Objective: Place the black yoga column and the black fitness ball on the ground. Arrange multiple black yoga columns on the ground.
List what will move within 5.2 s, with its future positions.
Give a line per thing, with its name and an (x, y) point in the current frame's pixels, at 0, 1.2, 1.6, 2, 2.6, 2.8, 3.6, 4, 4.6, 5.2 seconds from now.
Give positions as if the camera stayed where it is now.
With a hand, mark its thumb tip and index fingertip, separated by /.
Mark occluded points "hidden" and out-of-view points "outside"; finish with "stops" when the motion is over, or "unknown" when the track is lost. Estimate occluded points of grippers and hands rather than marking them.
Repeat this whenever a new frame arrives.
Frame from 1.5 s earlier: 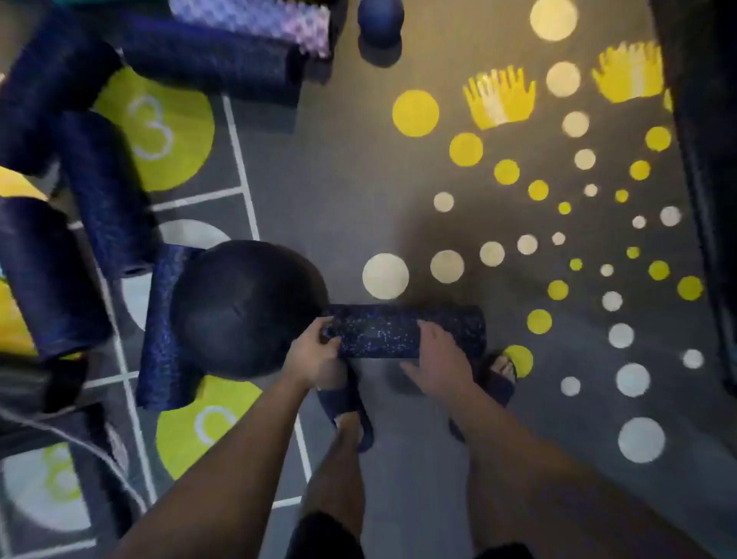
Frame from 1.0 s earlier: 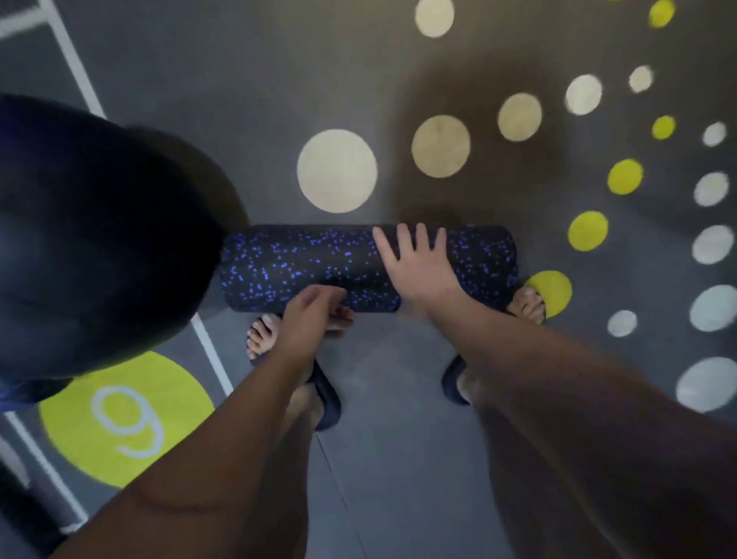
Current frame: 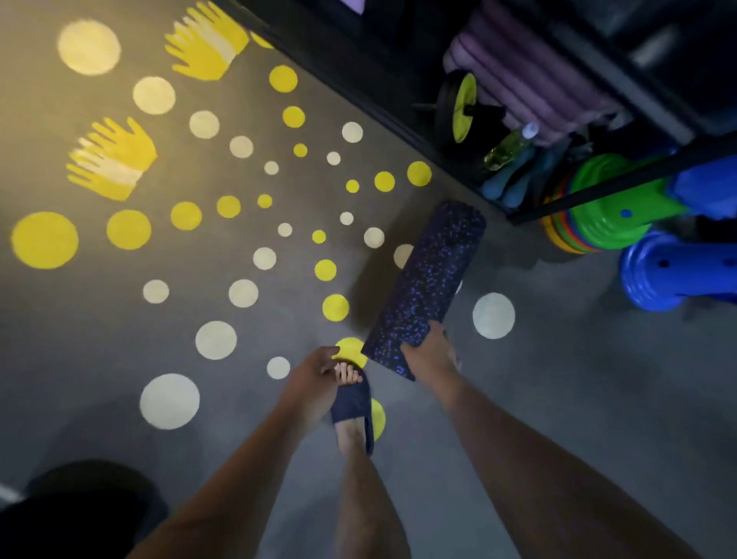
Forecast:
black foam roller with blue speckles: (426, 288) (593, 399) stops
black fitness ball: (75, 521) (82, 534) (66, 494) (131, 357) (204, 91) stops
black foam roller with blue speckles: outside outside outside outside outside outside outside outside (86, 550) (511, 358)
left hand: (347, 374)/(347, 358) outside outside outside (16, 339)/outside outside outside outside outside outside/(91, 491)
right hand: (402, 341)/(428, 326) outside (78, 499)/(113, 452) (165, 413)/(184, 387) (162, 296)/(176, 279) (114, 365)/(129, 375) outside outside outside (255, 548)/(308, 512)

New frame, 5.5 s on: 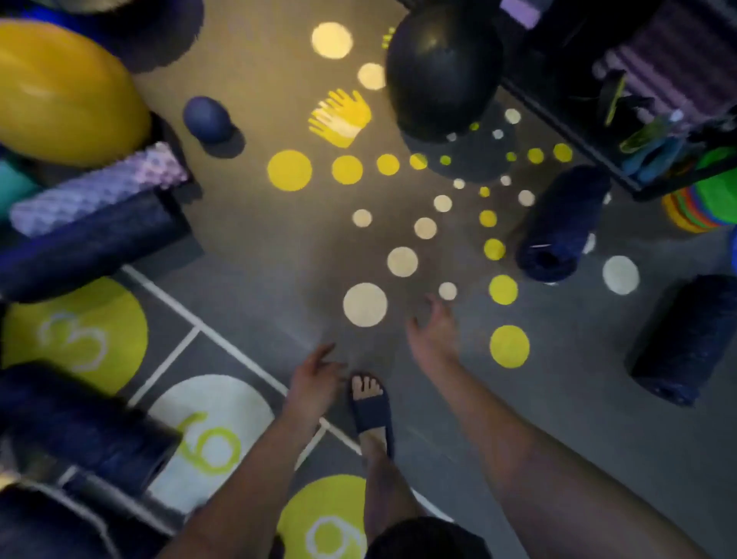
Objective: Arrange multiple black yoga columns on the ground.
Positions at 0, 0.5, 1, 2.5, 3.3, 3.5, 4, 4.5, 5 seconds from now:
black foam roller with blue speckles: (86, 426) (86, 426) (86, 426) (529, 275) (588, 243) (579, 240) (544, 248) stops
left hand: (341, 374)/(337, 351) outside outside (645, 303)/(612, 282) (683, 223)/(681, 222) (649, 237)/(651, 232) outside outside outside
right hand: (410, 318)/(424, 297) (49, 527)/(64, 491) (75, 542)/(103, 491) (695, 331)/(585, 358) (712, 233)/(710, 250) (658, 255)/(660, 260) outside outside outside

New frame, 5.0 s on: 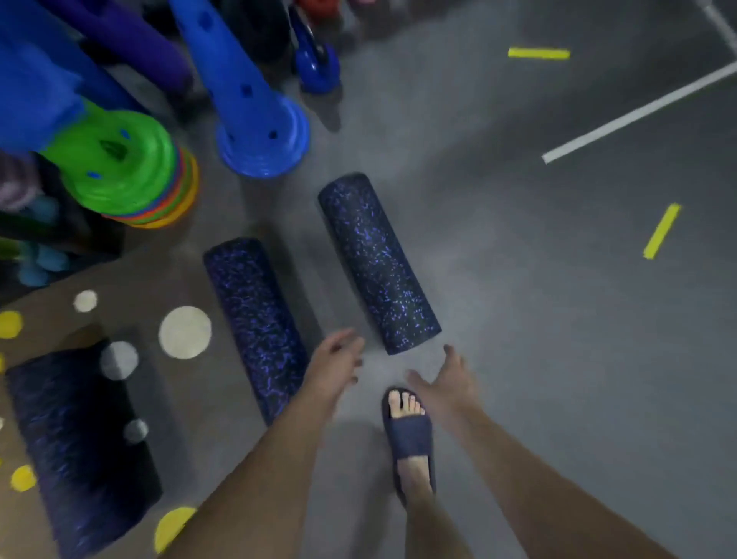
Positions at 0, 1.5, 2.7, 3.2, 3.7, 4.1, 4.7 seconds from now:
left hand: (362, 342)/(359, 332) outside outside outside outside outside outside
right hand: (406, 370)/(446, 347) outside outside outside outside outside outside

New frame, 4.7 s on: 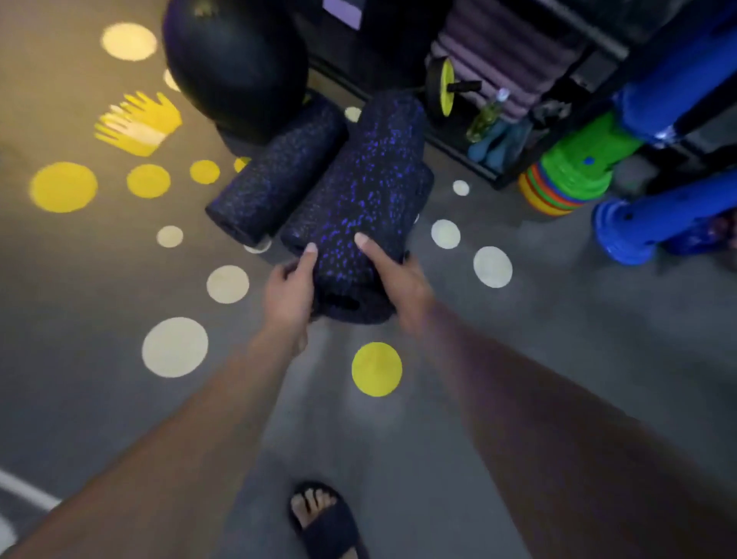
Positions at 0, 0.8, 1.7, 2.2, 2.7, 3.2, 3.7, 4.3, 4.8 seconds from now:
black foam roller with blue speckles: (368, 207) (392, 230) stops
smooth black foam roller: outside outside outside outside outside outside (591, 475) stops
left hand: (314, 246)/(314, 261) outside outside outside outside outside outside outside outside
right hand: (352, 241)/(383, 246) outside/(19, 542) outside outside outside outside/(18, 254) outside outside outside

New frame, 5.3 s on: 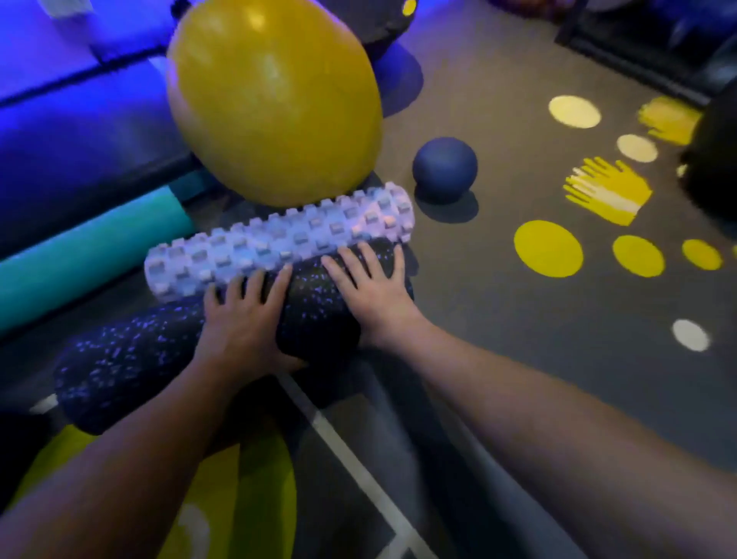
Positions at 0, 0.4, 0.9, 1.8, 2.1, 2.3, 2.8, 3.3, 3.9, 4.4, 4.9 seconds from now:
black foam roller with blue speckles: (230, 334) (531, 311) outside hidden hidden hidden hidden hidden hidden outside outside
left hand: (303, 369)/(277, 267) (596, 388)/(540, 249) outside unknown
right hand: (361, 336)/(330, 256) (663, 353)/outside outside unknown

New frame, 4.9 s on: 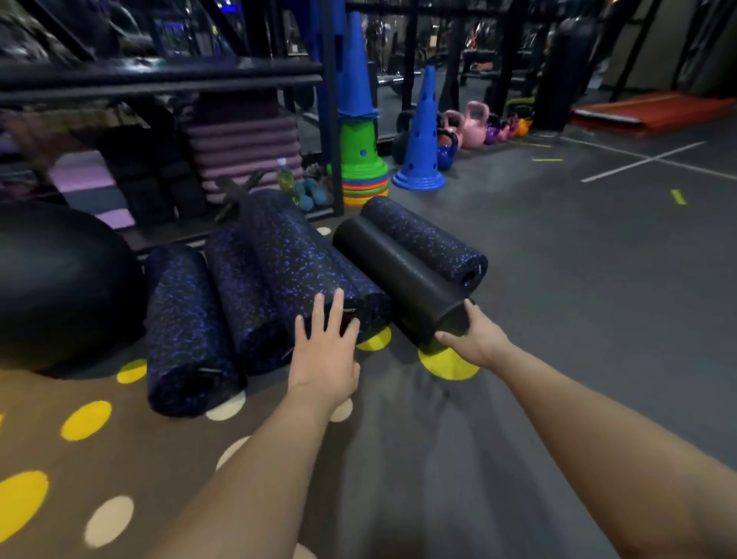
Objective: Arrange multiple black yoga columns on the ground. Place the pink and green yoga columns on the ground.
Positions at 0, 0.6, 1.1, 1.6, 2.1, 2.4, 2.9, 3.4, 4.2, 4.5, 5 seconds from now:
smooth black foam roller: (401, 280) (401, 284) (419, 276) (419, 276) (419, 276) (419, 276) (419, 276) (419, 276) (419, 276) (419, 276) hidden
black foam roller with blue speckles: hidden hidden hidden hidden hidden hidden hidden outside (132, 412) outside outside
left hand: (355, 357)/(354, 314) (389, 348)/(382, 318) (88, 429)/(88, 397) unknown
right hand: (436, 333)/(469, 301) (452, 339)/(474, 307) (194, 372)/(219, 395) unknown

